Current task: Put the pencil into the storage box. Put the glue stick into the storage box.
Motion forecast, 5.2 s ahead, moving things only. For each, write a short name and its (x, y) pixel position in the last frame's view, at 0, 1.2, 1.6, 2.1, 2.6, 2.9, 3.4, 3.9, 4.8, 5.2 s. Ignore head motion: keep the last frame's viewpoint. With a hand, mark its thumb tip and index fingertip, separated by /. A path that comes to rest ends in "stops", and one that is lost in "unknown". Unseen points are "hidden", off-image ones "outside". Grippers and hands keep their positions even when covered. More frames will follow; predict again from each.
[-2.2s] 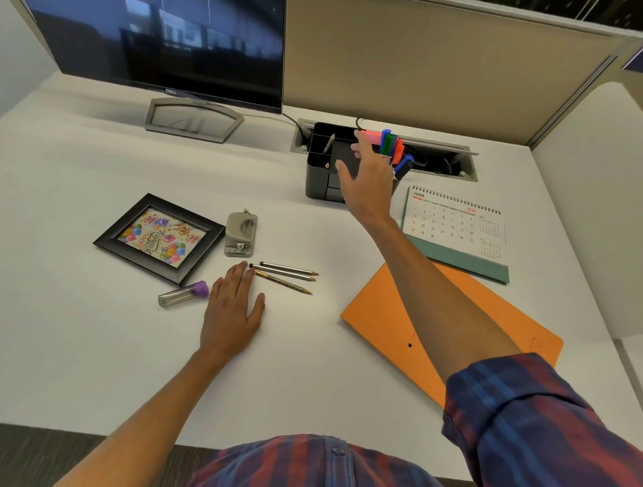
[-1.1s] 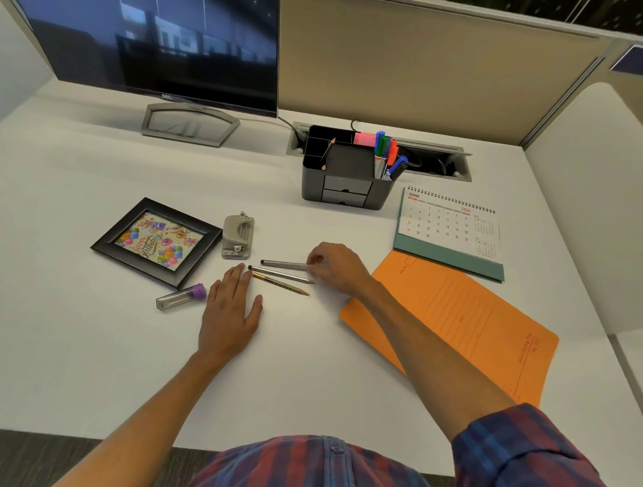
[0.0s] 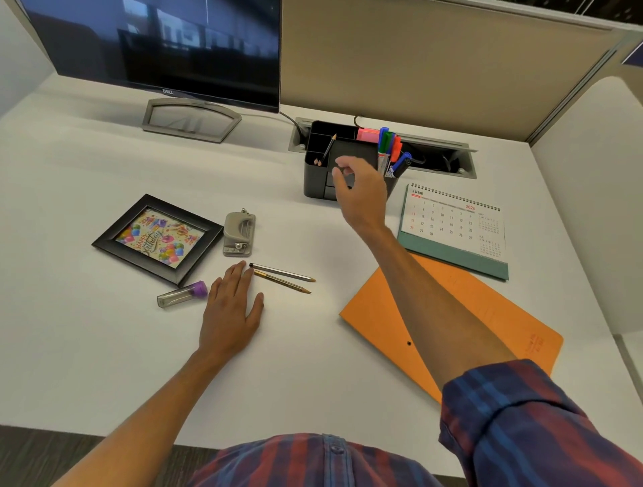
silver pencil with black end: (282, 272) (299, 220) (332, 137) hidden hidden hidden hidden hidden hidden hidden
gold pencil: (282, 283) (282, 283) (282, 283) (282, 283) (280, 281) (284, 275) (329, 167) (321, 159) (309, 147) (309, 147)
left hand: (258, 295)/(250, 269) (258, 295)/(250, 272) (258, 295)/(250, 271) (258, 295)/(250, 271) (258, 295)/(250, 271) (258, 295)/(250, 272) (258, 296)/(250, 273) (258, 295)/(250, 273) (249, 308)/(247, 301) (246, 309)/(240, 297)
right hand: (338, 169)/(340, 161) (320, 212)/(318, 211) (347, 133)/(354, 132) (333, 173)/(336, 157) (292, 278)/(299, 275) (299, 277)/(300, 277) (337, 159)/(348, 154) (325, 136)/(334, 118) (201, 281)/(204, 264) (197, 290)/(195, 278)

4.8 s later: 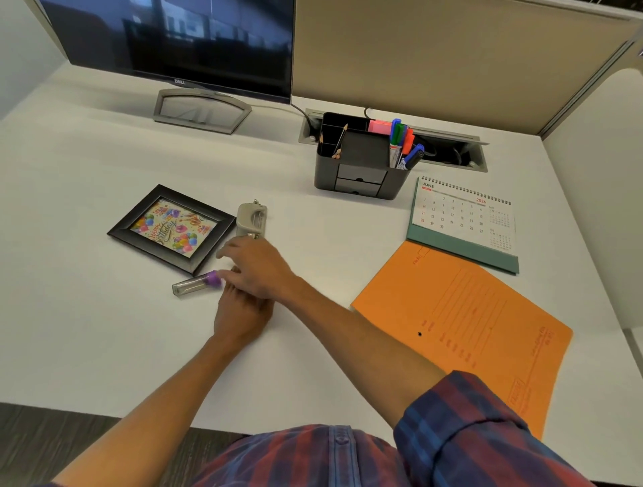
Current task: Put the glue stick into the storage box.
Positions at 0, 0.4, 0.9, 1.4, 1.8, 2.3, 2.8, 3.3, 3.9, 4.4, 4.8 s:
clear glue stick with purple cap: (197, 283) (197, 282) (223, 265) (207, 275) (213, 254) (320, 142) (342, 113) (337, 128) (333, 143) stops
left hand: (262, 297)/(259, 291) (259, 298)/(252, 287) (270, 290)/(261, 272) (264, 295)/(262, 295) (268, 288)/(258, 278) (271, 285)/(261, 262) stops
right hand: (216, 270)/(218, 253) (212, 278)/(209, 267) (234, 272)/(240, 250) (219, 271)/(211, 254) (217, 262)/(223, 251) (318, 147)/(330, 134) (341, 111)/(349, 103) (333, 122)/(344, 116) (335, 169)/(353, 154) (350, 160)/(356, 155) (375, 182)/(385, 165)

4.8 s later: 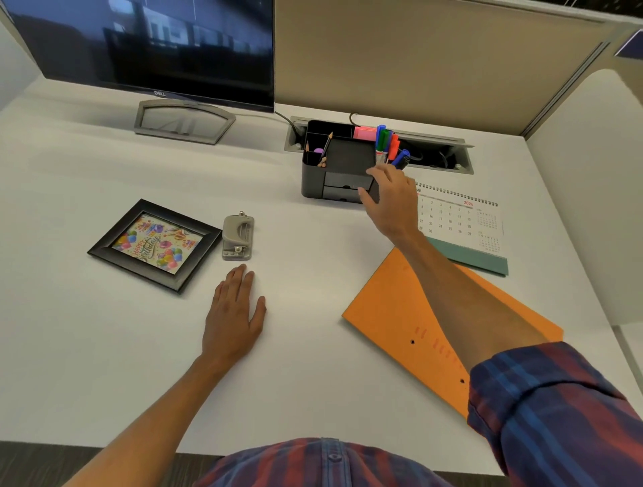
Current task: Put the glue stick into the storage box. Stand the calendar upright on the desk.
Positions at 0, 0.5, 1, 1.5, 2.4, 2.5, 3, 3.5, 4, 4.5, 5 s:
spiral desk calendar: (459, 226) (459, 226) (459, 226) (459, 226) (467, 220) (473, 215) (509, 200) (511, 205) (520, 190) (529, 176) (530, 177)
left hand: (259, 299)/(249, 275) (260, 300)/(249, 277) (276, 302)/(265, 285) (365, 268)/(354, 249) (417, 230)/(411, 219) (419, 230)/(414, 218) (443, 228)/(439, 208) (460, 230)/(448, 202) (466, 218)/(457, 187) (475, 203)/(470, 175) (452, 203)/(438, 180)
right hand: (362, 189)/(370, 172) (405, 250)/(405, 244) (442, 266)/(441, 261) (494, 260)/(509, 251) (514, 251)/(512, 244) (520, 253)/(520, 242) (536, 255)/(543, 245) (528, 254)/(537, 248) (534, 243)/(539, 235) (537, 230)/(545, 223) (552, 230)/(566, 225)

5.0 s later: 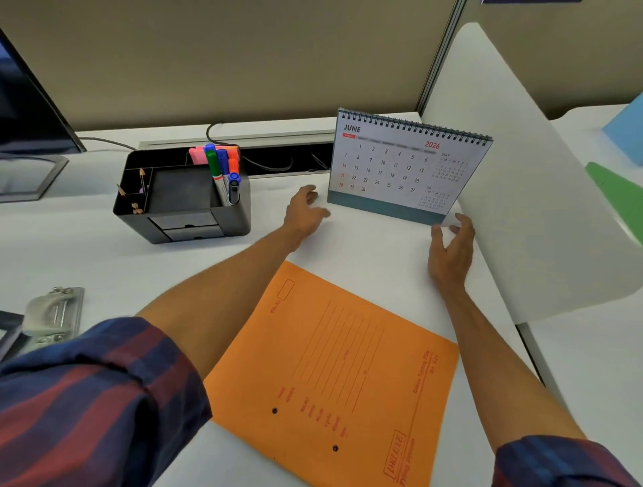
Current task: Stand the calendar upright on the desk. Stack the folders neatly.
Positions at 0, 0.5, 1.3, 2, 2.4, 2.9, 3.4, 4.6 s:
orange folder: (338, 374) (338, 374) (338, 374) (334, 378) (322, 386) (324, 384) (326, 404) (160, 371)
left hand: (328, 215)/(312, 189) (292, 282)/(287, 245) (238, 367)/(210, 349) (209, 375)/(198, 367) (177, 349)/(171, 333) (202, 367)/(176, 339) (217, 389)/(185, 364) (45, 418)/(47, 368)
right hand: (439, 226)/(455, 215) (408, 265)/(421, 256) (368, 346)/(395, 313) (383, 332)/(408, 320) (388, 325)/(390, 309) (383, 323)/(384, 312) (373, 336)/(371, 330) (365, 302)/(322, 311)

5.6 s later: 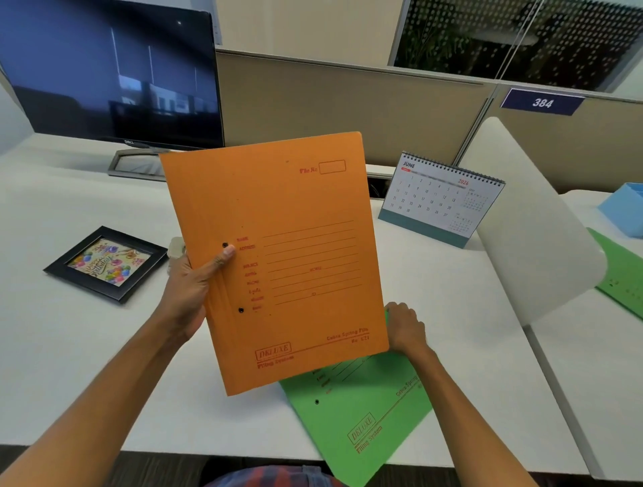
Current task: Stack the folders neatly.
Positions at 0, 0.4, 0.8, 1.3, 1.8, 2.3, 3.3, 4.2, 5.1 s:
orange folder: (281, 261) (285, 265) (285, 258) (301, 249) (308, 239) (315, 241) (351, 282) (411, 316) (461, 319)
green folder: (352, 397) (354, 390) (386, 278) (330, 127) (305, 157) (247, 152) hidden hidden hidden
left hand: (226, 245)/(225, 229) (230, 246)/(230, 231) (229, 244)/(228, 228) (248, 227)/(217, 204) (260, 227)/(238, 198) (260, 234)/(262, 221) (293, 285)/(299, 271) (360, 320)/(362, 319) (417, 331)/(420, 323)
right hand: (372, 327)/(384, 318) (373, 301)/(379, 305) (391, 261)/(389, 256) (385, 233)/(374, 225) (376, 234)/(374, 215) (378, 245)/(372, 232) (405, 286)/(413, 275) (463, 326)/(472, 317) (502, 328)/(506, 318)

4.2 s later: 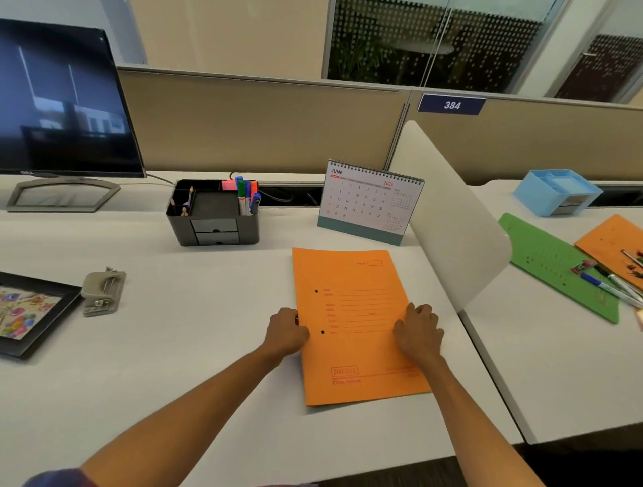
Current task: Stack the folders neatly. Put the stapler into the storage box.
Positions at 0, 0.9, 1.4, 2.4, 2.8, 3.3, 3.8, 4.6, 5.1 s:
orange folder: (357, 319) (404, 314) (405, 312) (410, 308) stops
gray metal hole punch (stapler): (103, 291) (103, 291) (103, 291) (103, 291) (103, 291) (103, 291) (103, 291) (122, 290) (127, 279)
left hand: (303, 333)/(305, 331) (360, 334)/(363, 325) (359, 326)/(340, 301) (163, 348)/(164, 339) (108, 368)/(109, 348) (95, 367)/(93, 335) (97, 363)/(86, 325) stops
right hand: (403, 321)/(411, 311) (438, 317)/(441, 307) (406, 315)/(420, 298) (216, 354)/(229, 327) (172, 354)/(181, 328) (129, 339)/(147, 309) (81, 307)/(103, 283) (119, 284)/(129, 283) (118, 289)/(128, 271)

